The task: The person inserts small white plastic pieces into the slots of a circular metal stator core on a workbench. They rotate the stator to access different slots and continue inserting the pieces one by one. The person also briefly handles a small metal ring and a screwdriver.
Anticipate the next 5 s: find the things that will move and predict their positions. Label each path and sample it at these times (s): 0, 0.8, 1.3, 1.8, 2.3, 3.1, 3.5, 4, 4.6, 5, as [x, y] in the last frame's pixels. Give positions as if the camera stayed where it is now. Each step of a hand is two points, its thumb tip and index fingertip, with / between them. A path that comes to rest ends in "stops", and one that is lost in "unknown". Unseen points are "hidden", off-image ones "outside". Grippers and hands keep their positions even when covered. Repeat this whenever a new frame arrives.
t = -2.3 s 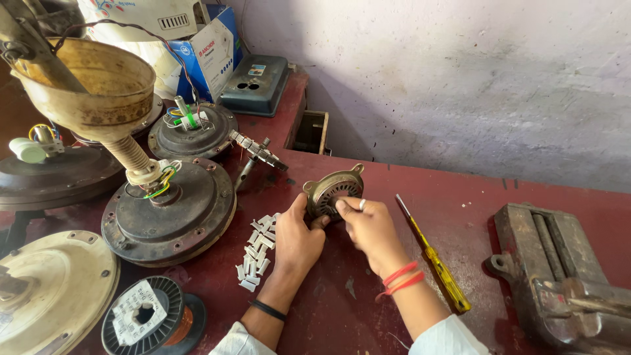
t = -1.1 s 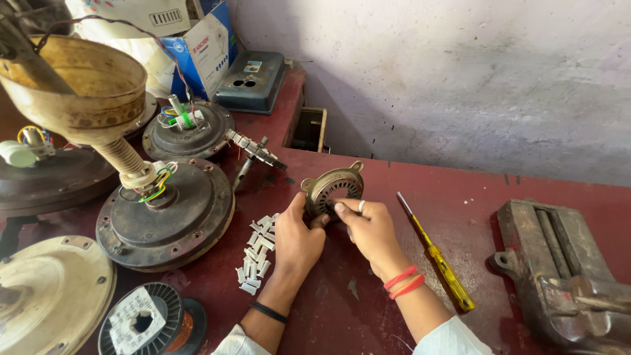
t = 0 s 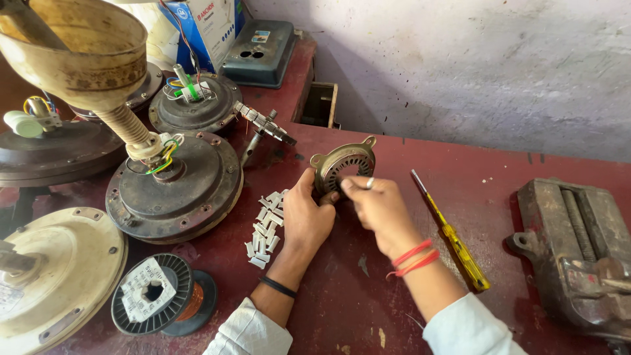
right hand: [346, 182]/[340, 177] [349, 184]/[344, 180] [349, 186]/[346, 178] [348, 190]/[342, 181] [351, 193]/[344, 182] [350, 192]/[341, 182] [352, 205]/[339, 184] [348, 196]/[338, 179] [350, 202]/[340, 183] [352, 202]/[340, 182]

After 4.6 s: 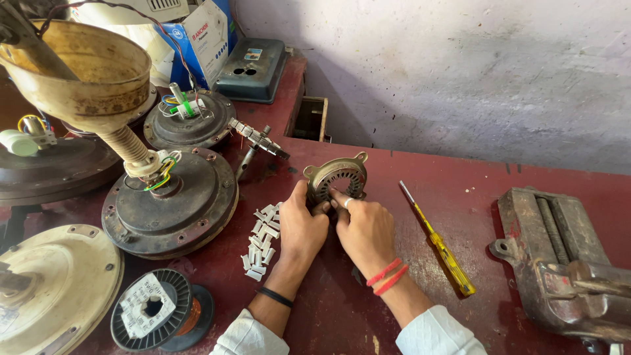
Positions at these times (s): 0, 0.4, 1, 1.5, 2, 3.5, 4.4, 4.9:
left hand: [322, 207]/[316, 195] [321, 205]/[315, 194] [323, 196]/[316, 181] [328, 189]/[318, 178] [309, 180]/[320, 174] [320, 181]/[325, 175] stops
right hand: [343, 211]/[333, 194] [345, 212]/[333, 192] [349, 197]/[346, 186] [334, 211]/[334, 192] [329, 213]/[321, 194] [341, 202]/[335, 189] [329, 202]/[330, 204] [336, 212]/[330, 196]

